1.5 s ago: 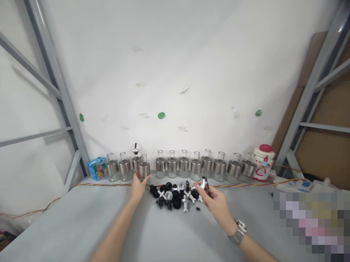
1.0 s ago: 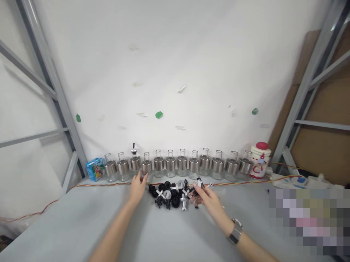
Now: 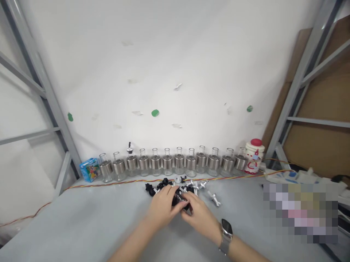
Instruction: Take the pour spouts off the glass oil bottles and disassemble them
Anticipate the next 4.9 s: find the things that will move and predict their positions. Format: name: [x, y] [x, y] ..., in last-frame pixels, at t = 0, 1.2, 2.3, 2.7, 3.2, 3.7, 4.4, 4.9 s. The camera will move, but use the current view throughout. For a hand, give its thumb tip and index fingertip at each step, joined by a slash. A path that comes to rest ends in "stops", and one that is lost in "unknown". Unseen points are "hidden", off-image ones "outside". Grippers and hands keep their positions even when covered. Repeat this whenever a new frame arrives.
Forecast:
black and silver pour spout: [180, 197] [189, 188] [183, 194] [184, 190] [194, 179] [191, 187] [182, 195] [179, 191]
left hand: [185, 202]/[181, 188] [159, 179]/[160, 185] [183, 198]/[180, 195] [181, 187]/[184, 195] [160, 177]/[157, 183] [165, 183]/[159, 185] [181, 195]/[182, 201] [179, 187]/[182, 195]
right hand: [184, 208]/[179, 200] [186, 191]/[185, 191] [185, 193]/[182, 190] [188, 187]/[186, 181] [197, 179]/[196, 176] [190, 182]/[190, 184] [183, 198]/[180, 198] [182, 196]/[177, 198]

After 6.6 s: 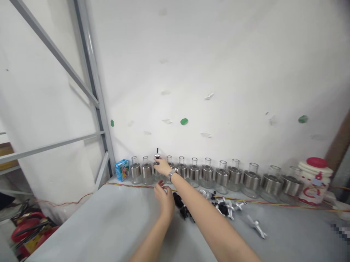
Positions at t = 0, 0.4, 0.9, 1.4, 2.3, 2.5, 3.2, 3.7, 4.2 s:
glass oil bottle with steel sleeve: [158, 171] [158, 171] [158, 171] [158, 174] [202, 198] [197, 195] [196, 190] [161, 175] hidden
black and silver pour spout: [157, 155] [157, 155] [158, 156] [160, 158] [240, 199] [235, 201] [230, 201] [245, 197] [236, 201]
left hand: [165, 188]/[163, 182] [165, 186]/[159, 180] [164, 187]/[157, 180] [163, 181]/[151, 173] [190, 200]/[197, 189] [190, 196]/[196, 185] [182, 189]/[191, 179] [165, 182]/[155, 176] unknown
right hand: [153, 161]/[154, 158] [156, 162]/[153, 159] [153, 162]/[153, 159] [160, 168]/[154, 164] [228, 193]/[233, 199] [226, 205]/[228, 200] [228, 197]/[228, 205] [238, 194]/[237, 197] [228, 198]/[228, 202]

